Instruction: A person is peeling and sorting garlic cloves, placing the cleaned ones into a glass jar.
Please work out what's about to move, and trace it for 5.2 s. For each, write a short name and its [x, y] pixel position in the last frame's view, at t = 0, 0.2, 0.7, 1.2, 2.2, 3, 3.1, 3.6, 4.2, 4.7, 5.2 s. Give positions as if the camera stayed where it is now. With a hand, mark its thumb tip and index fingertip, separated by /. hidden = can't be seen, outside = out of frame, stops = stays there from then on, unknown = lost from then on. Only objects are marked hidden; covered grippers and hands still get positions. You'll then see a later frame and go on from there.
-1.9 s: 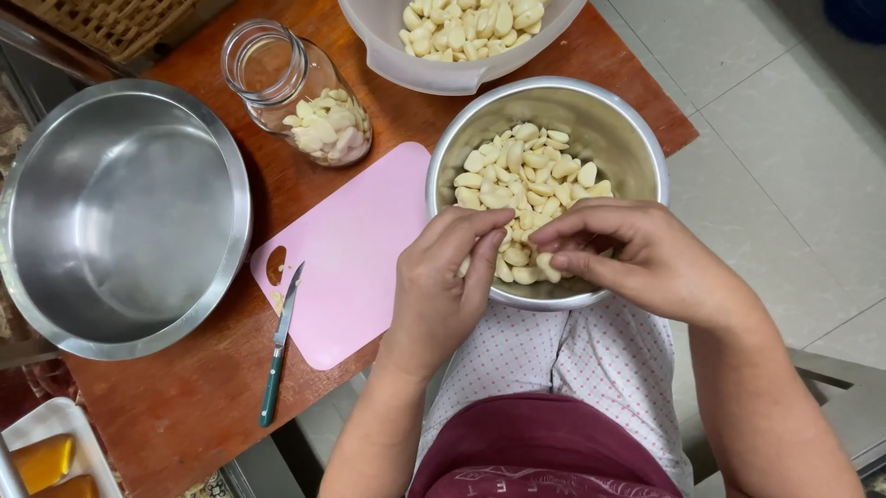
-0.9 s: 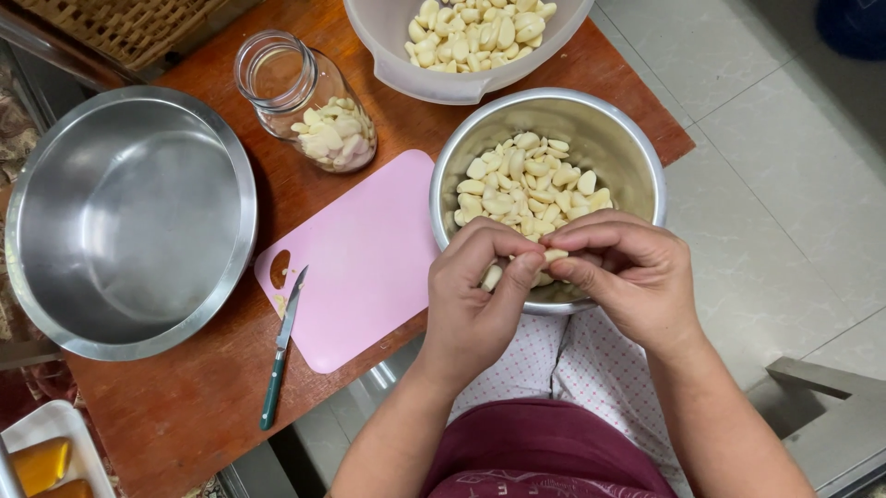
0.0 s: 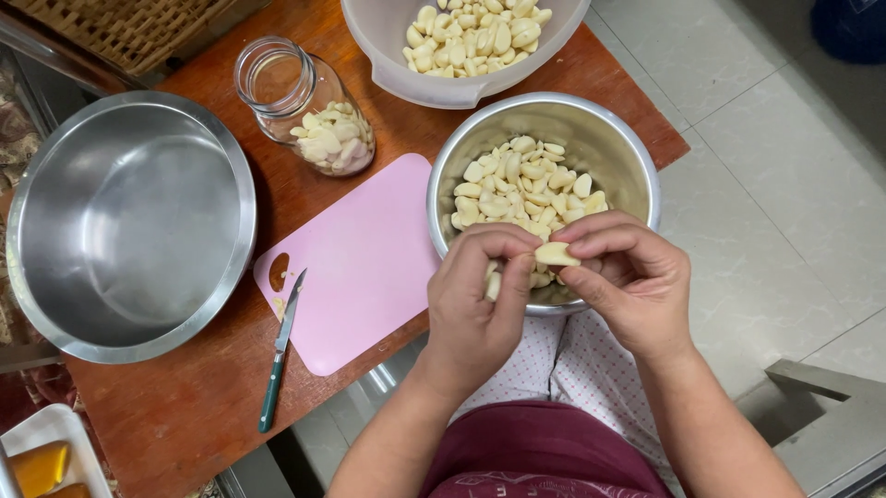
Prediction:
peeled garlic clove: [556, 255] [564, 252] [557, 258] [548, 273] [559, 260] [553, 261] [554, 260] [552, 255] [548, 262] [541, 271] [547, 277]
pair of peeled garlic cloves: [493, 282] [472, 266] [497, 283] [488, 279] [492, 303] hidden hidden hidden hidden hidden hidden
left hand: [522, 250]/[528, 255] [488, 243]/[498, 251] [544, 253]/[541, 243] [517, 249]/[526, 266] [548, 266]/[559, 251] [537, 269]/[546, 262] [538, 267]/[545, 260] [540, 264]/[544, 258] [533, 261]/[533, 264] [519, 261]/[525, 271] [515, 261]/[527, 271]
right hand: [565, 270]/[576, 249] [574, 264]/[585, 237] [563, 276]/[580, 237] [554, 280]/[576, 223] [571, 261]/[576, 217] [566, 263]/[565, 217] [567, 261]/[564, 216] [567, 257]/[569, 215] [557, 265]/[562, 217] [553, 269]/[551, 239] [546, 296]/[557, 253]

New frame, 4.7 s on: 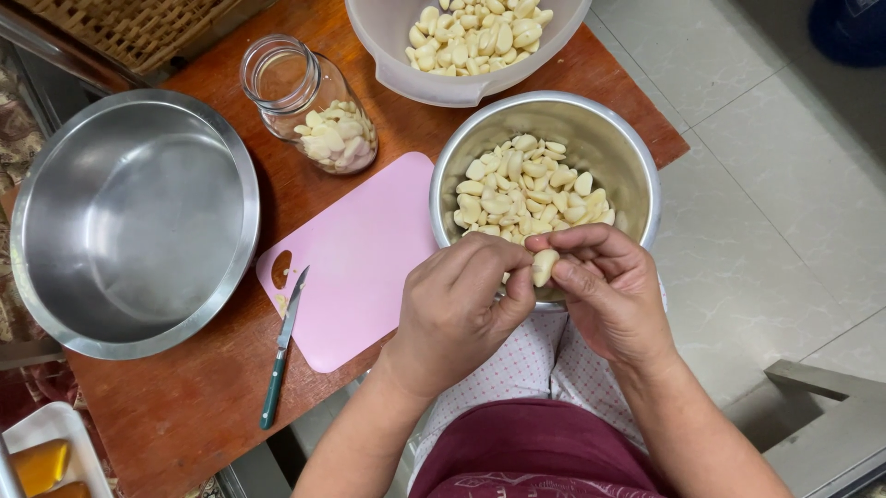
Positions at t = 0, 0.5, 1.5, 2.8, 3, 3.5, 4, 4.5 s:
peeled garlic clove: [544, 267] [550, 274] [541, 264] [550, 256] [537, 263] [515, 264] [509, 272] [502, 269]
pair of peeled garlic cloves: hidden hidden [417, 272] hidden hidden [387, 306] [454, 285] [458, 295]
left hand: [524, 256]/[529, 266] [520, 256]/[531, 266] [431, 240]/[437, 241] [273, 275]/[275, 253] [278, 268]/[283, 253] [413, 259]/[424, 243] [493, 255]/[492, 257] [503, 268]/[501, 256]
right hand: [556, 266]/[554, 236] [549, 293]/[560, 250] [535, 295]/[549, 241] [570, 252]/[548, 228] [549, 262]/[538, 234] [513, 285]/[510, 236] [519, 287]/[519, 250] [515, 289]/[527, 270]

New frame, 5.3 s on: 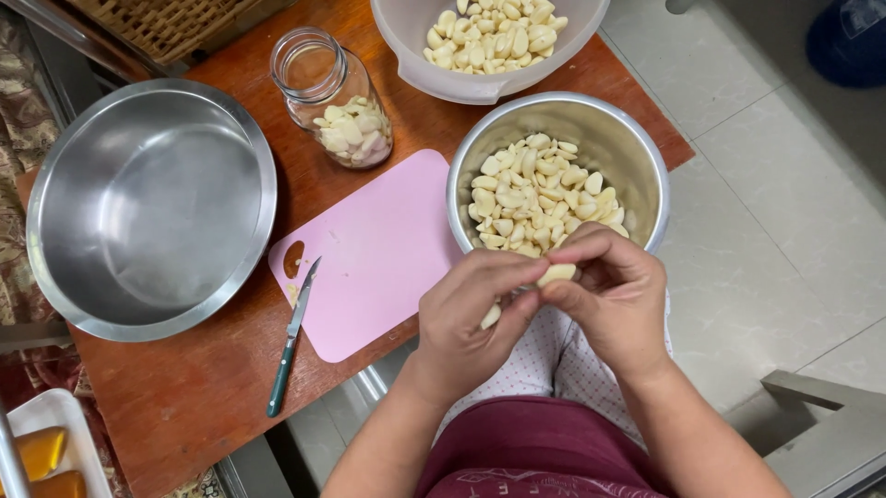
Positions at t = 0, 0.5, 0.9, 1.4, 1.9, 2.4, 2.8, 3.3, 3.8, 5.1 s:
peeled garlic clove: [556, 275] [540, 270] [549, 283] [555, 251] [542, 251] [515, 259] [509, 262] [532, 255] [574, 245] [589, 283]
pair of peeled garlic cloves: [490, 315] [474, 294] [494, 289] [498, 277] [492, 269] [499, 268] [493, 269] [524, 250] [555, 231] [596, 250]
left hand: [546, 288]/[549, 267] [529, 283]/[519, 254] [536, 270]/[544, 267] [547, 262]/[534, 221] [517, 237]/[531, 226] [540, 245]/[542, 241] [543, 249]/[530, 241] [509, 215]/[543, 217] [486, 212]/[546, 179] [556, 245]/[566, 228]
right hand: [544, 286]/[555, 253] [591, 236]/[565, 231] [573, 264]/[558, 265] [586, 216]/[562, 242] [580, 241]/[561, 227] [560, 260]/[560, 245] [581, 241]/[587, 218] [609, 227]/[564, 197] [633, 202]/[586, 169] [658, 195]/[587, 153]

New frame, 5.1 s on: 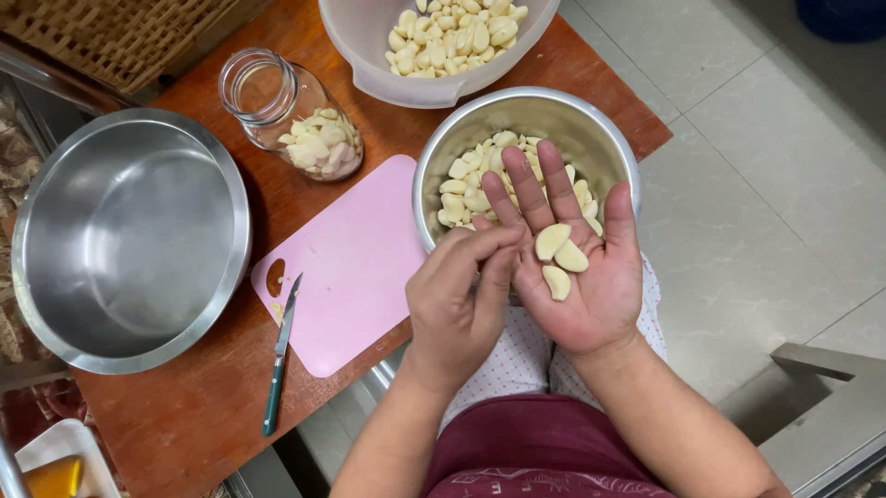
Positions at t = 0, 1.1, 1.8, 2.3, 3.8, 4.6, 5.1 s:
left hand: [507, 251]/[517, 232] [186, 58]/[193, 26] [304, 88]/[276, 87] [338, 154]/[236, 114] [334, 164]/[260, 128] [342, 157]/[269, 126] [329, 182]/[250, 143]
right hand: [619, 185]/[542, 147] [629, 184]/[626, 160] [633, 206]/[606, 234] [612, 194]/[631, 173] [622, 196]/[637, 178] [629, 192]/[639, 165] [563, 176]/[540, 152]

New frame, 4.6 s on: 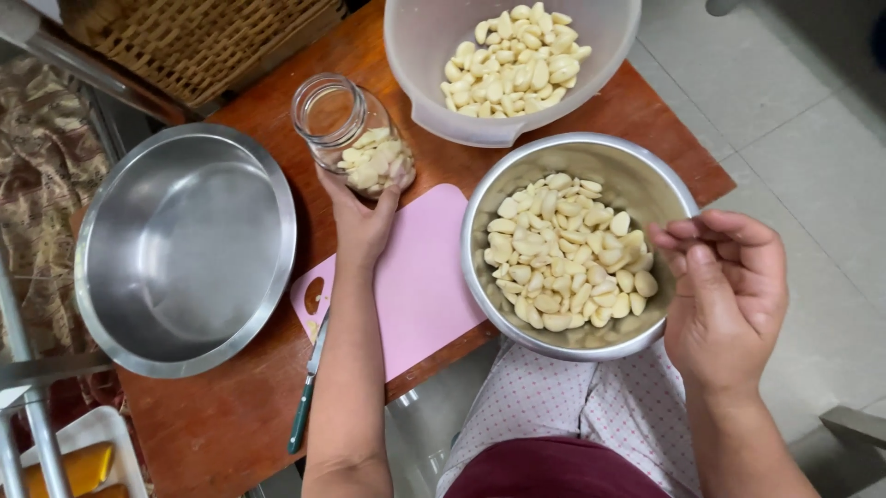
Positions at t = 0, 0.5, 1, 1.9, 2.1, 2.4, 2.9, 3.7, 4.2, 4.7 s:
peeled garlic clove: hidden hidden hidden [567, 256] [568, 256] [575, 268] [581, 275] [585, 287] stops
left hand: [395, 180]/[329, 145] [380, 202]/[311, 161] [509, 269]/[481, 218] [490, 267]/[481, 221] [488, 266]/[477, 223] [563, 282]/[550, 237] [583, 293]/[569, 256] [575, 289]/[583, 282] stops
right hand: [697, 247]/[711, 220] [622, 220]/[598, 192] [547, 331]/[529, 281] [581, 253]/[572, 242] [571, 264]/[554, 244] [577, 287]/[583, 222] [598, 299]/[612, 237] [580, 296]/[590, 270] stops

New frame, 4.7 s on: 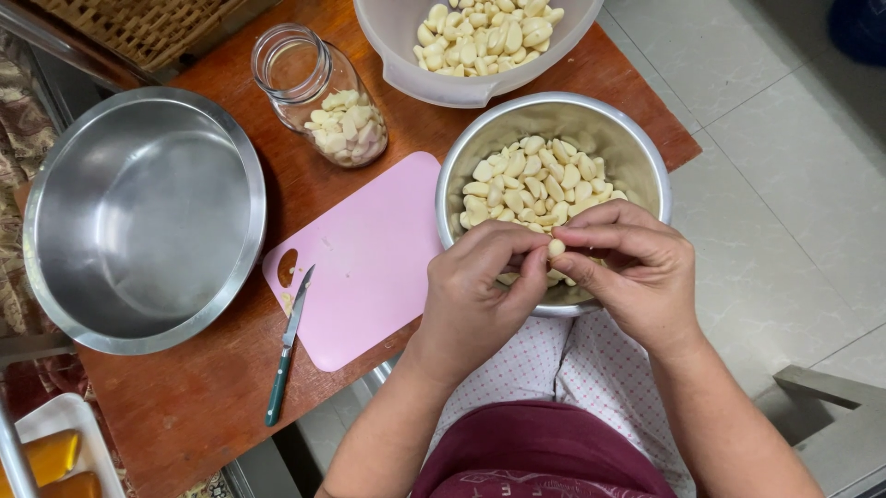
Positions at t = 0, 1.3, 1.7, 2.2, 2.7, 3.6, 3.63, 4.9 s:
peeled garlic clove: [556, 249] [561, 247] [573, 234] [601, 233] [614, 233] [640, 234] [639, 237] [642, 283]
peeled garlic clove: hidden hidden hidden hidden hidden [570, 240] [569, 241] [575, 266]
left hand: [543, 245]/[552, 240] [545, 239]/[552, 247] [530, 242]/[528, 245] [424, 232]/[417, 240] [347, 243]/[356, 236] [555, 251]/[559, 237] [555, 251]/[558, 237] [560, 270]/[555, 260]
right hand: [551, 260]/[561, 232] [558, 259]/[567, 233] [592, 241]/[589, 219] [621, 229]/[613, 218] [622, 180]/[593, 180] [588, 240]/[577, 228] [586, 244]/[576, 229] [569, 284]/[586, 261]

